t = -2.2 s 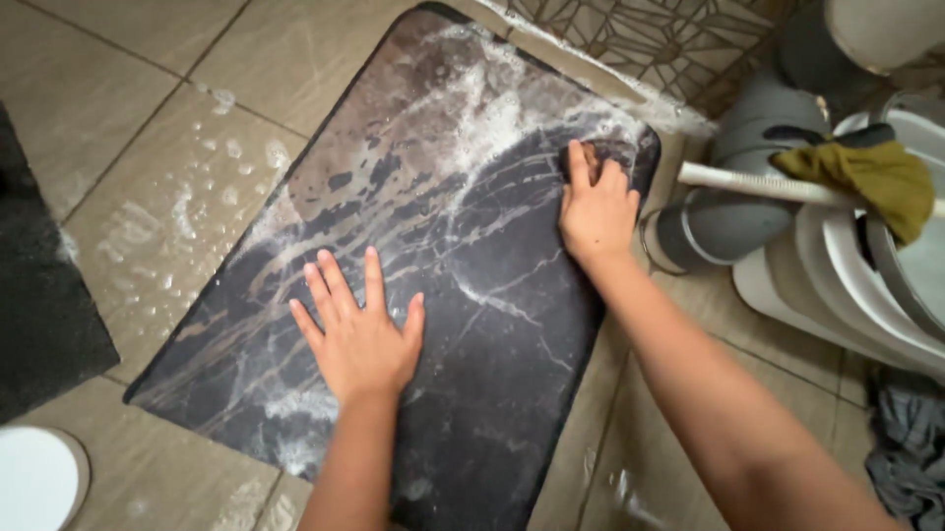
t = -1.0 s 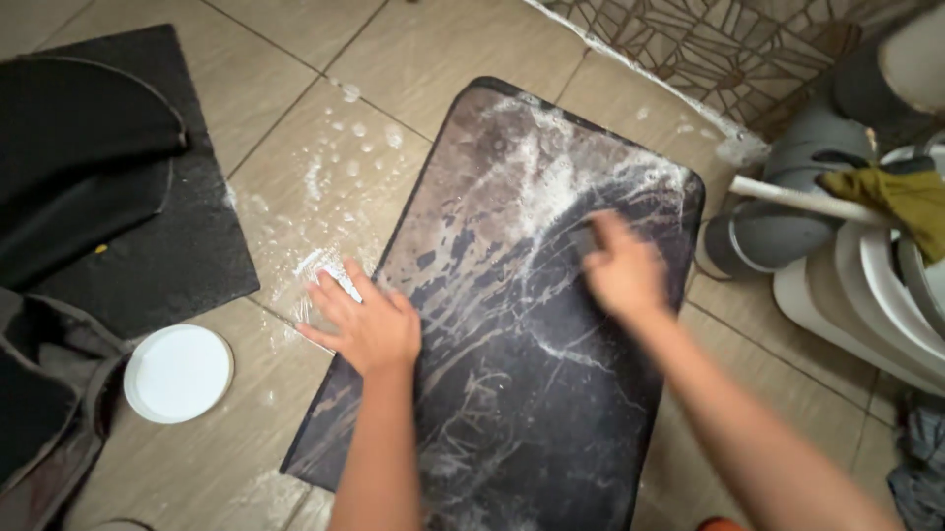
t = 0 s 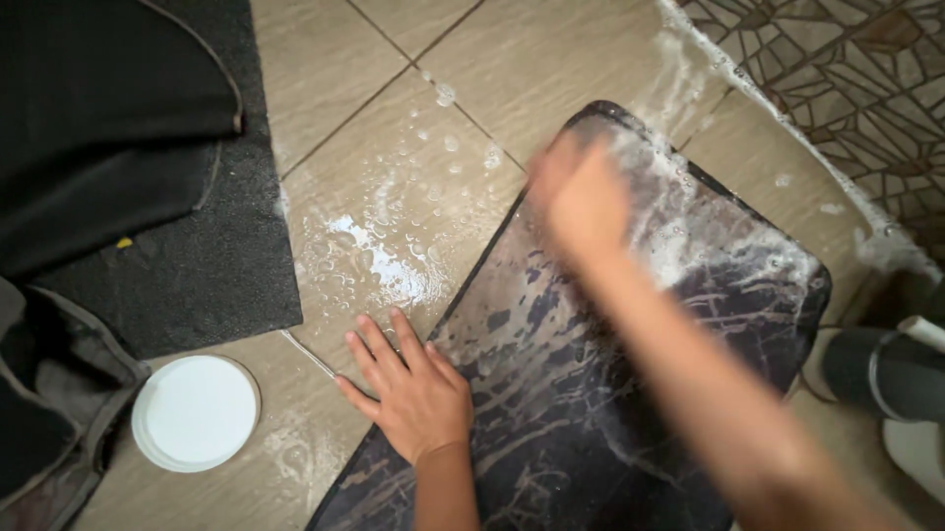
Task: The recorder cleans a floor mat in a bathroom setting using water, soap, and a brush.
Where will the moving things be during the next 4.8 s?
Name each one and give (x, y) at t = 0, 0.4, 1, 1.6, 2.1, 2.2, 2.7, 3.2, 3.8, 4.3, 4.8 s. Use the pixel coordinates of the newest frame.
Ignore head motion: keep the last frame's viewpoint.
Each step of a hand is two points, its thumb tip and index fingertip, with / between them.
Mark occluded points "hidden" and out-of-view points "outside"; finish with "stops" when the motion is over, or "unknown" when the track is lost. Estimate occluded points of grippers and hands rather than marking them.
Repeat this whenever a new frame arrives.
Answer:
dark marble-patterned floor mat: (569, 376) (577, 381) (571, 375) (574, 373) (575, 373) (584, 378) (574, 374) (584, 371) (599, 382) (612, 381) (615, 373)
small scrub brush: (569, 170) (596, 124) (477, 297) (555, 188) (677, 162) (662, 175) (663, 249) (664, 352) (739, 418) (748, 391) (771, 358)
left hand: (428, 347)/(390, 310) (428, 344)/(390, 305) (427, 348)/(391, 309) (426, 353)/(392, 311) (430, 353)/(396, 315) (435, 351)/(394, 315) (446, 343)/(394, 311) (454, 340)/(410, 298) (587, 375)/(587, 311) (593, 371)/(593, 314) (594, 366)/(594, 313)
right hand: (540, 182)/(553, 168) (555, 124)/(573, 121) (463, 275)/(480, 262) (513, 224)/(527, 209) (618, 190)/(644, 194) (621, 194)/(643, 199) (644, 250)/(663, 254) (659, 319)/(683, 316) (716, 397)/(747, 380) (719, 391)/(741, 378) (745, 358)/(766, 359)

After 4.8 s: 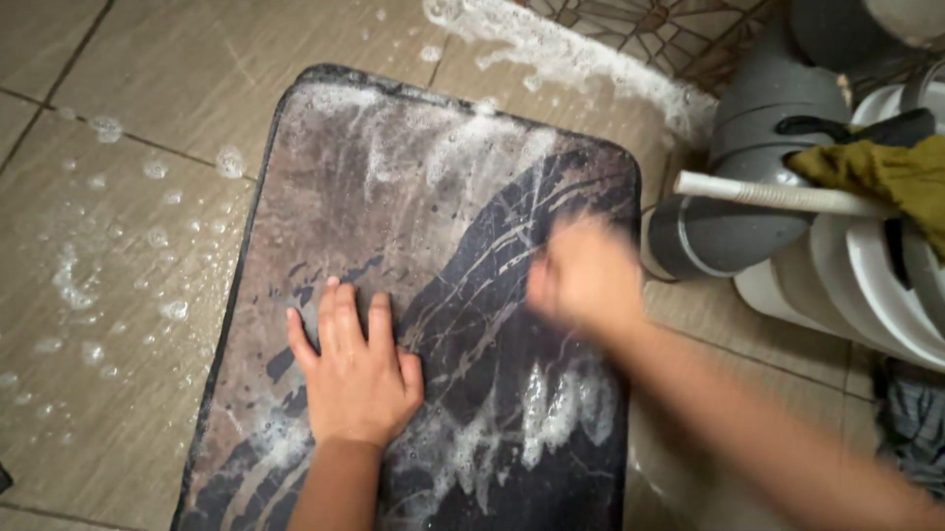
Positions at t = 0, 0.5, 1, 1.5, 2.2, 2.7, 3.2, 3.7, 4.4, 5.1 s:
dark marble-patterned floor mat: (425, 347) (425, 353) (416, 344) (431, 338) (431, 349) (422, 343) (423, 332) (417, 331) (416, 331) (406, 292)
small scrub brush: (565, 255) (505, 242) (395, 188) (383, 202) (319, 190) (303, 171) (280, 239) (273, 279) (303, 129) (398, 80)
left hand: (402, 351)/(376, 298) (408, 340)/(374, 295) (398, 336)/(332, 288) (391, 328)/(300, 293) (361, 364)/(263, 303) (306, 357)/(247, 311) (294, 355)/(235, 315) (288, 352)/(229, 307) (292, 347)/(227, 316) (268, 238)/(244, 238)
right hand: (545, 267)/(564, 258) (478, 257)/(499, 247) (373, 204)/(392, 177) (364, 219)/(378, 187) (302, 200)/(310, 154) (279, 185)/(309, 161) (253, 246)/(264, 198) (239, 284)/(251, 233) (294, 175)/(317, 148) (374, 92)/(402, 71)

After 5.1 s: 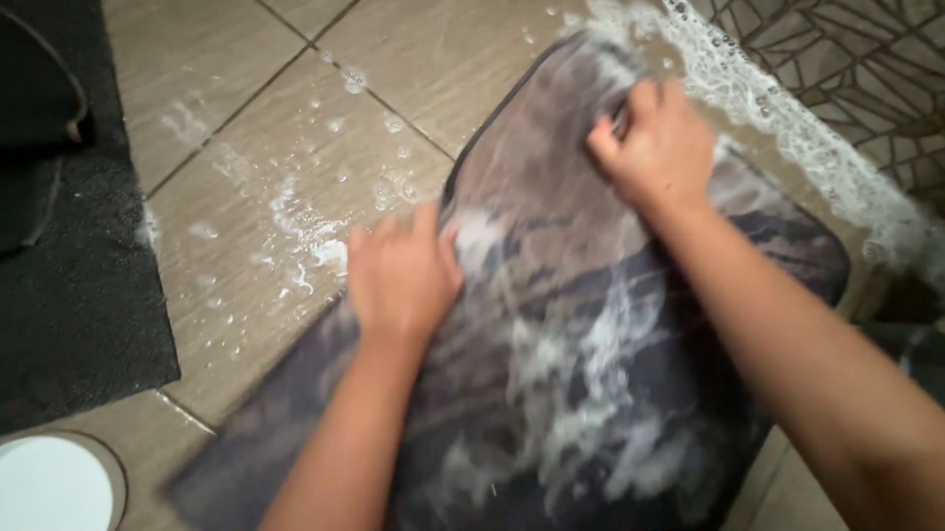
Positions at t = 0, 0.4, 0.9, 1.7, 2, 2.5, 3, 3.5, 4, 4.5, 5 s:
dark marble-patterned floor mat: (524, 324) (543, 266) (551, 289) (515, 279) (507, 288) (501, 306) stops
small scrub brush: (626, 121) (668, 62) (633, 155) (414, 418) (381, 184) (287, 289) (204, 331) (174, 346) (150, 328) (263, 220) (408, 251)
left hand: (451, 233)/(428, 224) (477, 132)/(454, 128) (387, 316)/(316, 252) (286, 397)/(208, 345) (283, 402)/(203, 350) (245, 440)/(178, 389) (206, 472)/(153, 423) (192, 482)/(143, 434) (199, 480)/(143, 429) (202, 482)/(136, 438) (210, 481)/(139, 437)
right hand: (596, 125)/(634, 113) (631, 68)/(668, 58) (584, 169)/(609, 176) (400, 440)/(412, 407) (361, 221)/(390, 190) (259, 315)/(276, 272) (193, 370)/(200, 324) (157, 375)/(160, 327) (141, 376)/(136, 326) (239, 250)/(267, 214) (404, 268)/(422, 258)

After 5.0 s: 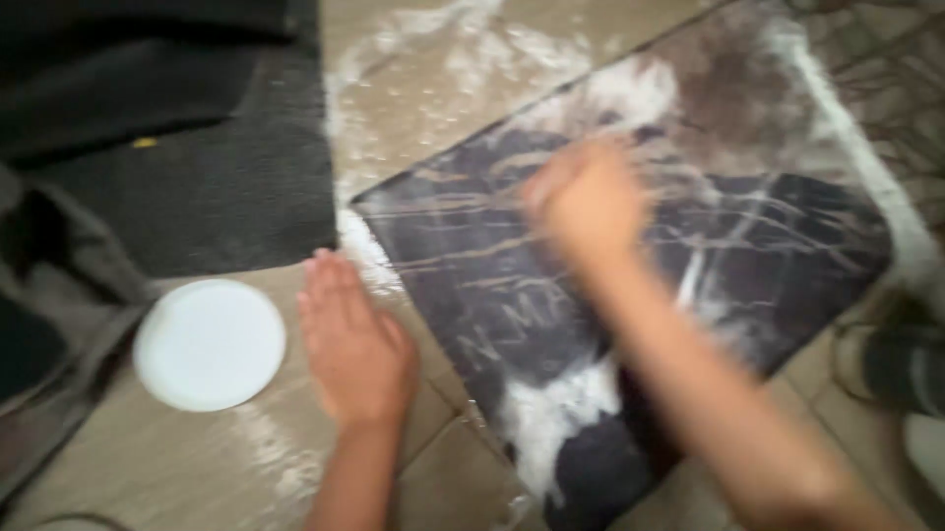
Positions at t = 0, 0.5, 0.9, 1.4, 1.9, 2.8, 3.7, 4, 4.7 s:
dark marble-patterned floor mat: (628, 236) (628, 236) (628, 236) (628, 236) (621, 263) (636, 255) (625, 257) (615, 258) (600, 255)
small scrub brush: (569, 180) (628, 269) (542, 202) (487, 303) (560, 496) (846, 344) (761, 311) (538, 465) (816, 353)
left hand: (379, 309)/(343, 253) (381, 307)/(349, 254) (386, 331)/(365, 277) (378, 343)/(360, 289) (477, 453)/(483, 383) (464, 466)/(476, 446) (491, 357)/(481, 297) (494, 357)/(485, 299) (488, 355)/(477, 297)
right hand: (563, 191)/(575, 190) (631, 267)/(660, 269) (510, 227)/(542, 207) (452, 334)/(485, 307) (532, 490)/(568, 471) (790, 319)/(773, 332) (702, 312)/(719, 291) (703, 319)/(714, 321) (755, 346)/(771, 345)

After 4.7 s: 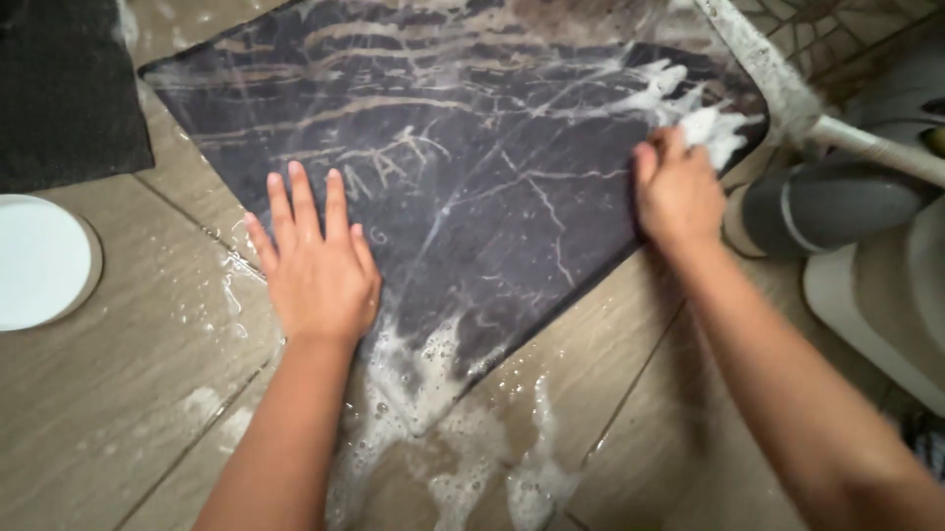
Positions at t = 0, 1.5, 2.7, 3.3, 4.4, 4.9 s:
dark marble-patterned floor mat: (472, 125) (476, 139) (463, 134) (464, 132) (480, 129) (453, 120)
small scrub brush: (667, 159) (697, 81) (512, 191) (593, 27) outside (593, 35)
left hand: (359, 229)/(332, 172) (392, 199)/(323, 153) (446, 210)/(420, 125) (455, 196)/(403, 113) (446, 183)/(385, 106) (442, 181)/(384, 105)
right hand: (616, 168)/(633, 166) (654, 71)/(687, 78) (499, 183)/(528, 147) (549, 45)/(572, 43) outside (568, 41)/(581, 27)

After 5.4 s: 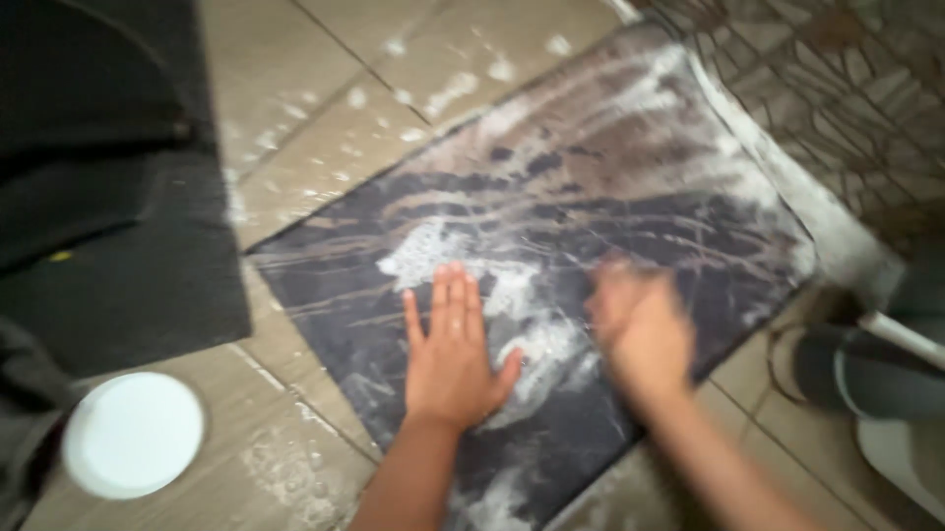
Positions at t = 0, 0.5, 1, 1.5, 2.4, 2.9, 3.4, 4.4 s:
dark marble-patterned floor mat: (539, 258) (558, 242) (558, 242) (558, 242) (558, 242) (558, 242) (558, 242) (537, 279)
small scrub brush: (628, 298) (578, 364) (353, 270) (301, 229) (285, 261) (332, 264) (424, 276) (516, 335)
left hand: (516, 351)/(463, 279) (417, 466)/(348, 397) (307, 384)/(264, 333) (294, 385)/(266, 328) (294, 387)/(263, 331) (291, 386)/(262, 328) (367, 383)/(303, 320) (374, 355)/(299, 292)
right hand: (615, 290)/(625, 253) (539, 359)/(558, 342) (332, 305)/(354, 274) (277, 268)/(291, 227) (271, 293)/(274, 251) (315, 284)/(321, 255) (407, 293)/(420, 280) (502, 344)/(506, 317)

